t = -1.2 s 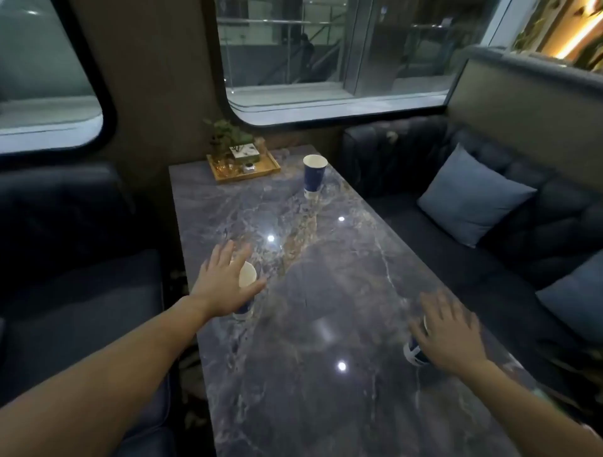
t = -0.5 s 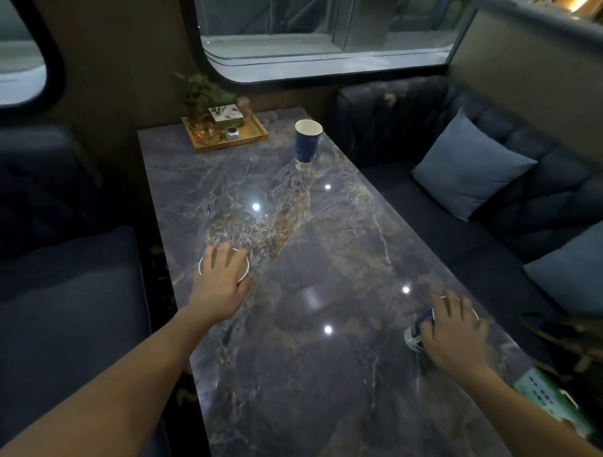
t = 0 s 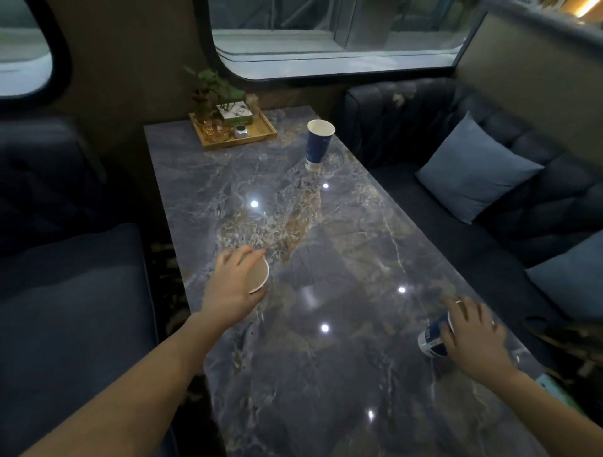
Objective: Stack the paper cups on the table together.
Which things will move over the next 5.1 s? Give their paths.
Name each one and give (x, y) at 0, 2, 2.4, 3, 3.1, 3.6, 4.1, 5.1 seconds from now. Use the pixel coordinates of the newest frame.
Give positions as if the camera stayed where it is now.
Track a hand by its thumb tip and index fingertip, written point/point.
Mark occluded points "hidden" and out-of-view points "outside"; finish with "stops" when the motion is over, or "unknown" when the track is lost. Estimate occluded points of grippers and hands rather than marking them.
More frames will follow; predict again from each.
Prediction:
blue paper cup: (253, 279) (263, 300) (260, 297) (271, 242) (274, 243) (278, 240) (273, 242) (272, 238)
blue paper cup: (439, 335) (259, 276) (255, 273) (280, 227) (281, 229) (287, 229) (284, 232) (281, 223)
blue paper cup: (318, 143) (318, 143) (318, 143) (318, 143) (318, 143) (318, 143) (315, 141) (296, 137)
left hand: (268, 288)/(264, 252) (267, 312)/(270, 287) (272, 298)/(272, 274) (285, 253)/(265, 229) (285, 252)/(264, 230) (288, 249)/(267, 225) (285, 247)/(265, 231) (282, 246)/(260, 225)
right hand: (446, 335)/(452, 311) (245, 285)/(252, 261) (245, 284)/(247, 248) (308, 231)/(321, 196) (313, 224)/(324, 192) (316, 167)/(323, 143) (316, 150)/(319, 131) (304, 135)/(303, 128)

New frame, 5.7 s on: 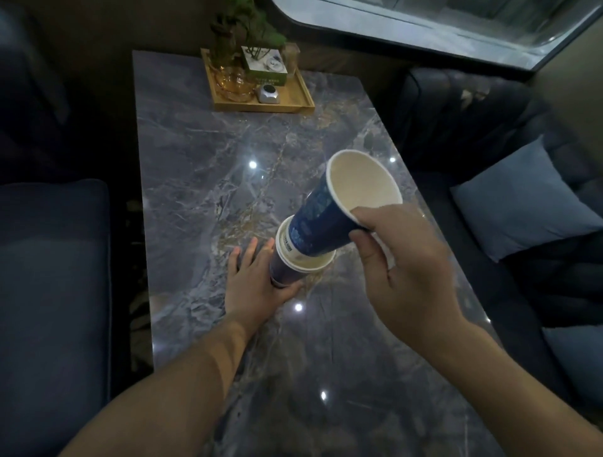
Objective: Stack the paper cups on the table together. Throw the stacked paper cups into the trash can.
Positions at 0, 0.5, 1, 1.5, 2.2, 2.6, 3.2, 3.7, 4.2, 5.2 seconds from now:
blue paper cup: (287, 267) (286, 270) (279, 271) (278, 273) outside outside outside outside outside outside
blue paper cup: (300, 254) (292, 261) (280, 253) (290, 257) outside outside outside outside outside outside
blue paper cup: (337, 205) (305, 241) (289, 239) (298, 250) outside outside hidden hidden outside outside
left hand: (301, 284)/(275, 241) (300, 283)/(274, 243) (296, 280)/(279, 242) (294, 287)/(282, 255) outside outside outside outside outside outside
right hand: (361, 230)/(355, 215) (330, 249)/(323, 234) (270, 250)/(287, 207) (283, 262)/(303, 220) outside outside unknown

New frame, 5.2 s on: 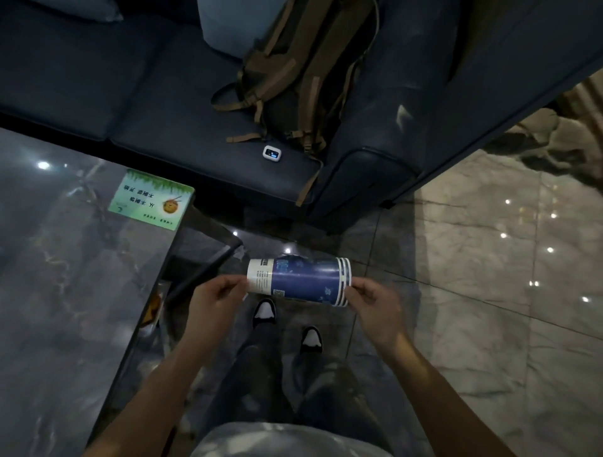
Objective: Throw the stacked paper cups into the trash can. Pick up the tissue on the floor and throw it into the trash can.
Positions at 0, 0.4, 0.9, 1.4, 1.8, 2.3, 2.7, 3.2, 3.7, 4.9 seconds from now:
blue paper cup: (342, 282) (333, 290) (326, 292) (313, 287) (301, 282) (304, 281) (305, 276) stops
blue paper cup: (348, 282) (337, 291) (330, 293) (317, 287) (305, 281) (305, 281) (308, 276) stops
left hand: (245, 284)/(250, 280) (254, 283)/(261, 276) (271, 289)/(273, 282) (281, 289)/(284, 279) (287, 291)/(294, 281) (281, 291)/(286, 285) (257, 294)/(255, 296) (236, 325)/(233, 331) (211, 334)/(210, 338) (217, 330)/(215, 320)
right hand: (346, 289)/(341, 281) (335, 295)/(333, 292) (326, 293)/(325, 292) (315, 290)/(318, 294) (304, 284)/(301, 288) (304, 280)/(305, 283) (283, 281)/(288, 283) (254, 302)/(256, 301) (230, 309)/(228, 307) (244, 301)/(229, 301)

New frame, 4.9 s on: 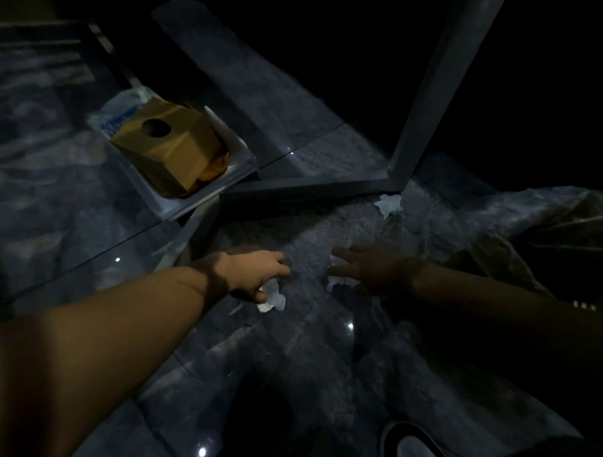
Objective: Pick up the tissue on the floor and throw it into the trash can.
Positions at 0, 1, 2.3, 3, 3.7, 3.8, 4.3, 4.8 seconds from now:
crumpled white tissue: (271, 296) (291, 279) (269, 221) (276, 219) (311, 157) (335, 153) (568, 194) (593, 242)
crumpled white tissue: (339, 271) hidden hidden hidden (364, 161) (413, 150) outside outside
crumpled white tissue: (388, 204) (388, 204) hidden hidden (356, 148) (398, 135) outside outside
left hand: (271, 298)/(280, 278) (281, 276)/(288, 271) (269, 219)/(264, 223) (273, 222)/(282, 217) (313, 156)/(315, 147) (342, 147)/(341, 138) (576, 199)/(570, 188) (587, 244)/(586, 229)
right hand: (354, 286)/(325, 265) (351, 263)/(346, 254) (364, 228)/(364, 229) (345, 230)/(333, 223) (367, 167)/(350, 151) (419, 158)/(396, 132) outside outside

